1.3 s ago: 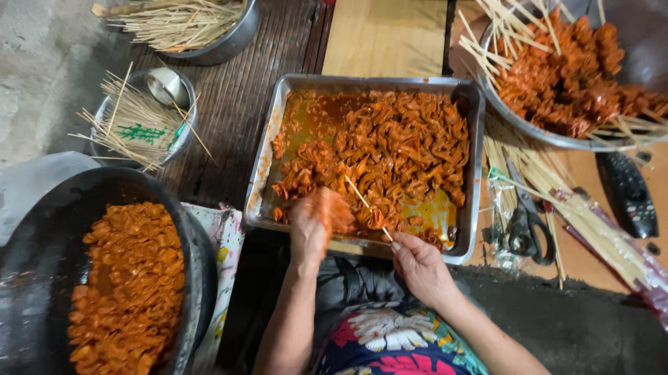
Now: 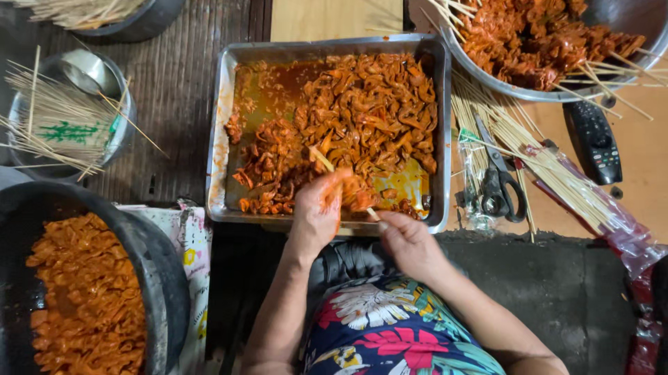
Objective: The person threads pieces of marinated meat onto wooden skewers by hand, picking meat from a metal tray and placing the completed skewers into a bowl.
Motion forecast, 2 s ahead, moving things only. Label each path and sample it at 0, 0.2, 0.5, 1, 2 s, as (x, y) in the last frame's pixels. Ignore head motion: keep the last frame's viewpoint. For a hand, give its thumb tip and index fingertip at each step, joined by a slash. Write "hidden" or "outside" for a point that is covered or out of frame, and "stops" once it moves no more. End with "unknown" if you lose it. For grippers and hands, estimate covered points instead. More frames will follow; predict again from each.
wooden skewer threaded with meat: (352, 191) (401, 176) (399, 175) (357, 186) (350, 191)
piece of marinated meat: hidden hidden (335, 137) (311, 147) (312, 169)
left hand: (335, 189)/(340, 167) (313, 146)/(312, 135) (332, 138)/(331, 134) (314, 147)/(316, 132) (313, 172)/(313, 156)
right hand: (383, 228)/(370, 223) (425, 219)/(413, 215) (422, 217)/(410, 212) (391, 224)/(381, 220) (381, 224)/(372, 217)

